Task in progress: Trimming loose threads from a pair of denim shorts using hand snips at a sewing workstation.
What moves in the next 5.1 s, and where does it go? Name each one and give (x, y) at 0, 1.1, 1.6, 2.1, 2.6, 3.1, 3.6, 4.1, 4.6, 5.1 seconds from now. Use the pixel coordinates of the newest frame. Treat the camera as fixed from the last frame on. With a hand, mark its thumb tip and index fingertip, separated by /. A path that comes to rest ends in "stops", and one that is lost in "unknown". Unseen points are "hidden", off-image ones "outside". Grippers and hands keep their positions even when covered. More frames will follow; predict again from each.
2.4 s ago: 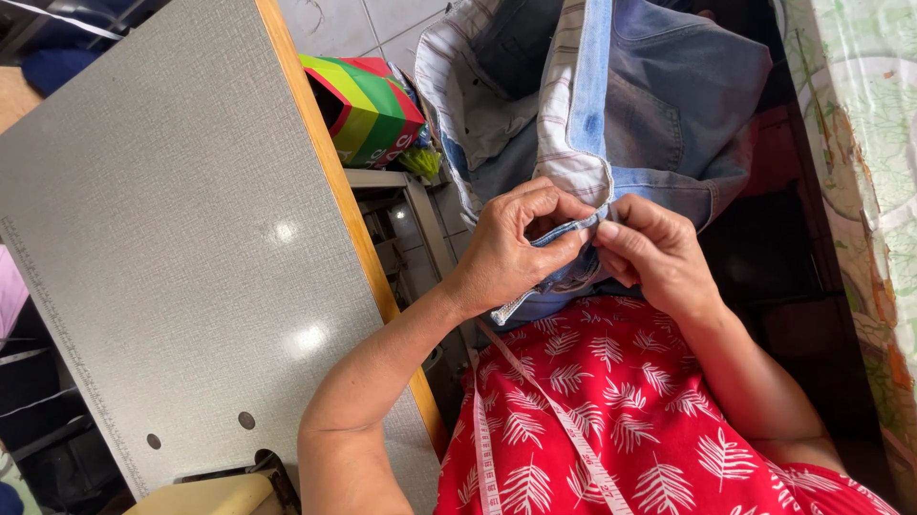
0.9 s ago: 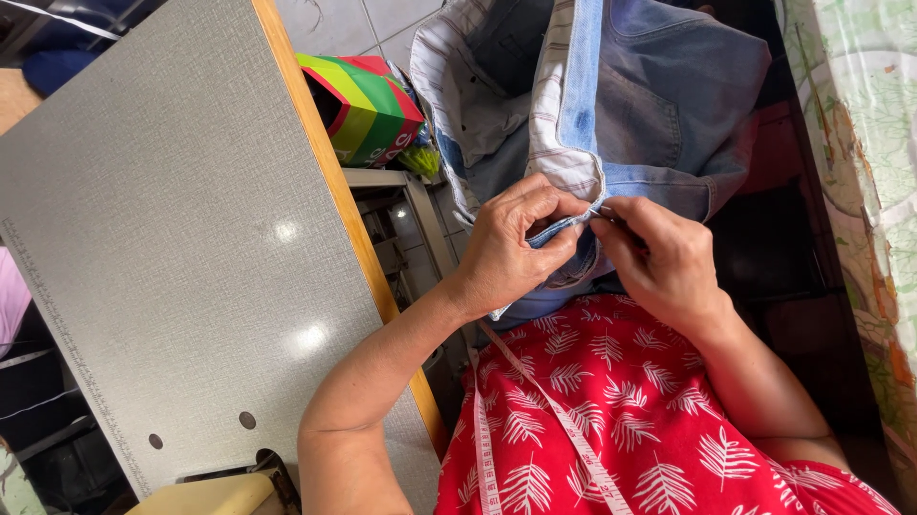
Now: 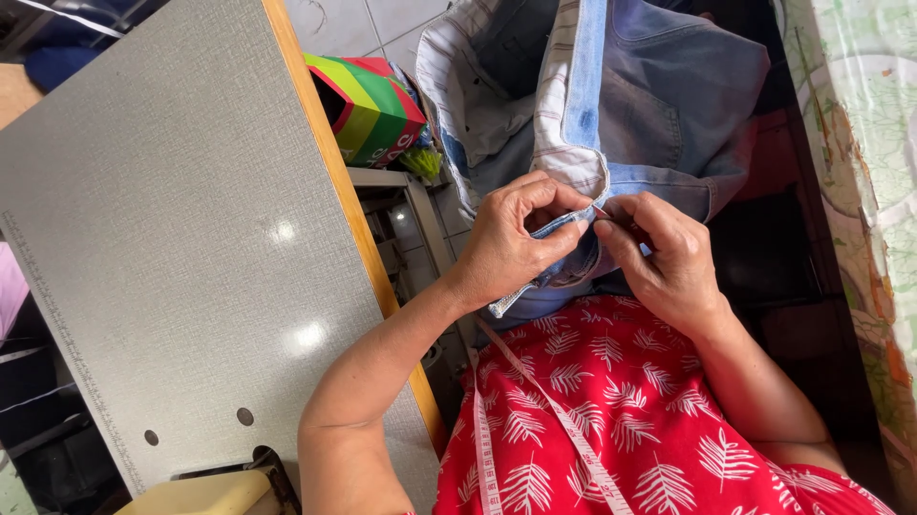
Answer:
light blue denim shorts: (592, 129) (591, 131) (590, 131) (592, 131) (592, 132) (592, 132) (595, 129) (598, 129) (612, 124) (608, 128)
red-handled thread snips: (616, 222) (616, 224) (607, 217) (623, 222) (622, 222) (611, 216) (656, 215) (633, 191) (663, 173) (643, 192)
left hand: (581, 226)/(589, 209) (580, 226)/(588, 211) (580, 229)/(587, 216) (583, 222)/(590, 209) (584, 220)/(592, 205) (581, 220)/(586, 209) (587, 228)/(592, 215) (593, 238)/(594, 240) (582, 241)/(597, 236) (589, 238)/(588, 238)
right hand: (598, 221)/(604, 220) (601, 225)/(606, 226) (598, 221)/(604, 213) (610, 219)/(612, 213) (605, 219)/(607, 205) (604, 220)/(602, 211) (626, 210)/(624, 211) (596, 207)/(609, 167) (617, 202)/(619, 168) (599, 214)/(611, 162)

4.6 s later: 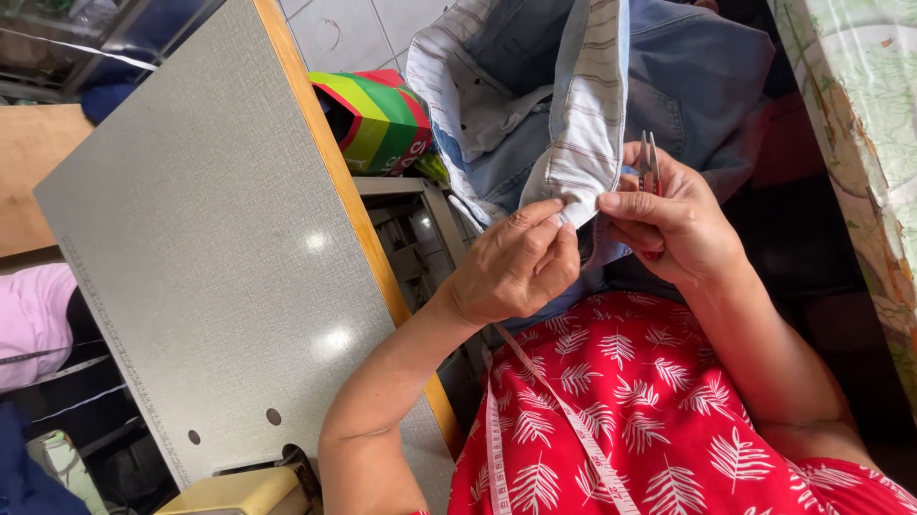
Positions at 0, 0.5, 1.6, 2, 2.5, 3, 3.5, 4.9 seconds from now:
light blue denim shorts: (590, 122) (588, 126) (503, 133) (532, 107) (582, 104) (617, 76) (600, 102) (588, 124)
red-handled thread snips: (649, 166) (633, 186) hidden hidden (648, 219) (598, 253) (619, 234) (609, 215)
left hand: (563, 238)/(579, 233) (572, 235)/(571, 235) (617, 192)/(640, 188) (625, 215)/(650, 216) (569, 223)/(576, 217) (616, 155)/(629, 135) (572, 180)/(565, 177) (577, 200)/(577, 176)
right hand: (604, 198)/(606, 164) (589, 211)/(601, 158) unknown

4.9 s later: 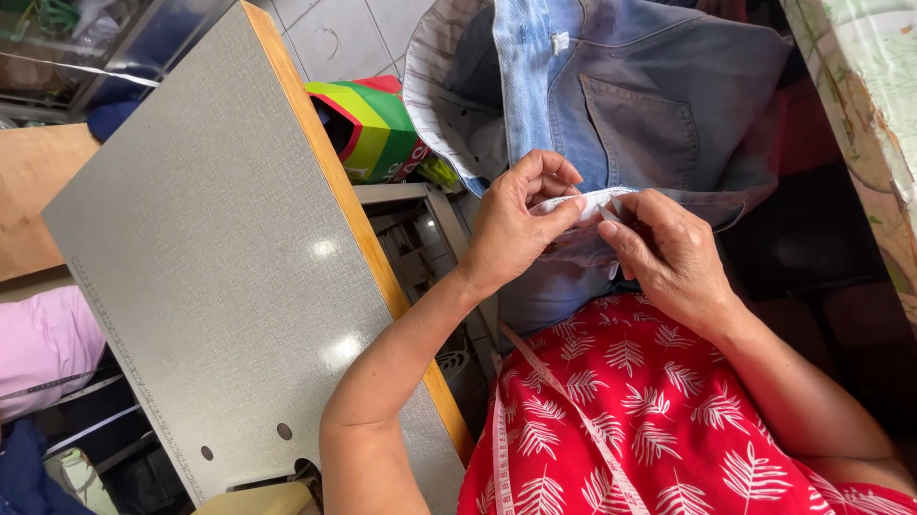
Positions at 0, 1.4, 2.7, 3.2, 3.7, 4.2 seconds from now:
red-handled thread snips: (613, 219) (614, 212) (619, 213) (664, 205) (632, 249) (631, 249)
left hand: (579, 205)/(578, 180) (582, 207)/(572, 178) (580, 210)/(577, 174) (587, 226)/(590, 195) (578, 191)/(589, 193) (577, 238)/(577, 234)
right hand: (608, 223)/(611, 225) (603, 213)/(603, 208) (606, 211)/(608, 209) (628, 201)/(646, 175) (598, 266)/(616, 246) (590, 267)/(595, 245)

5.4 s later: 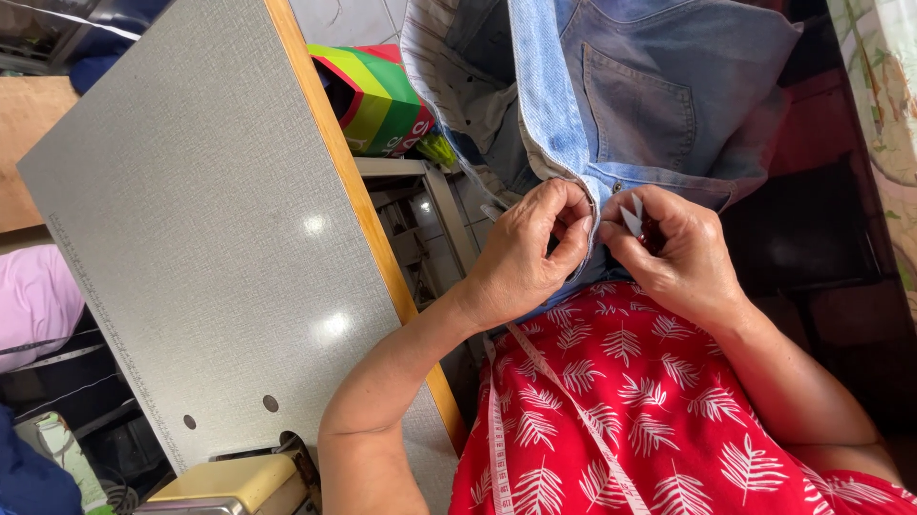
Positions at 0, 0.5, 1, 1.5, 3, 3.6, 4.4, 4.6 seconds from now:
red-handled thread snips: (635, 223) (637, 214) (660, 204) (648, 221) (650, 167) (673, 151) (596, 203) (594, 201)
left hand: (586, 219)/(588, 215) (590, 223)/(592, 225) (605, 225)/(596, 218) (600, 217)/(584, 223) (576, 260)/(564, 228) (559, 207)/(560, 193) stops
right hand: (604, 227)/(606, 221) (607, 222)/(610, 221) (618, 212)/(618, 220) (624, 220)/(629, 224) (621, 170)/(604, 173) (631, 165)/(621, 156) (584, 202)/(588, 200) (586, 201)/(589, 200)

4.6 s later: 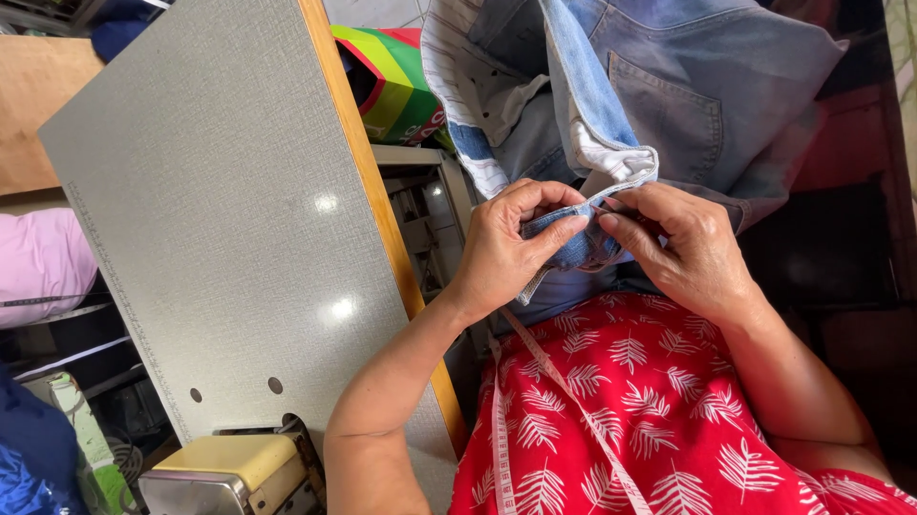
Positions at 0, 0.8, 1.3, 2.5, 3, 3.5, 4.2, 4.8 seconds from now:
right hand: (607, 214)/(611, 212) (607, 223)/(603, 230) (607, 215)/(608, 207) (609, 219)/(612, 214) (607, 220)/(609, 213) (606, 221)/(609, 217) (603, 222)/(604, 216) (604, 218)/(603, 210)

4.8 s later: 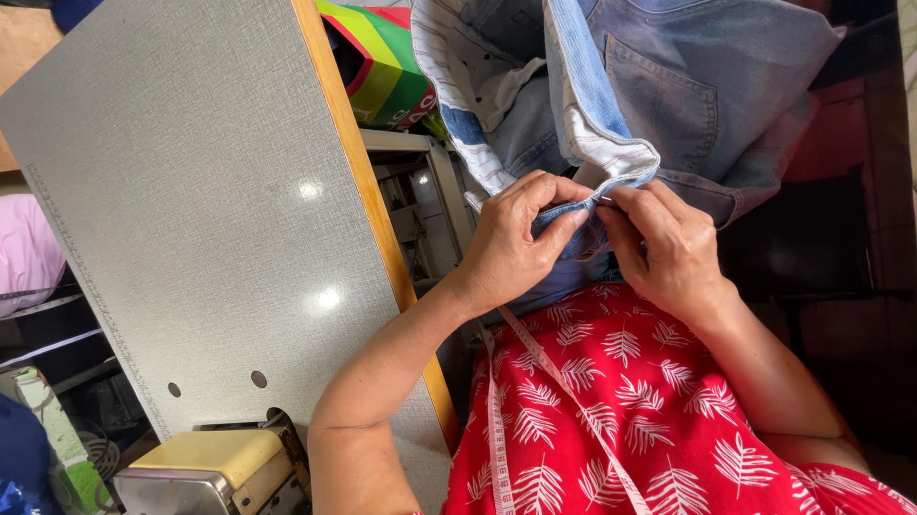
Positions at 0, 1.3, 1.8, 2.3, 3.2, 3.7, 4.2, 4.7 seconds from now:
red-handled thread snips: (609, 203) (612, 203) (650, 186) (621, 213) (632, 213) (616, 212) (606, 209) (629, 210)
right hand: (602, 207)/(601, 199) (606, 207)/(607, 202) (637, 193)/(635, 201) (611, 220)/(616, 209) (616, 212)/(621, 212) (603, 217)/(612, 214) (601, 213)/(605, 212) (613, 208)/(624, 204)

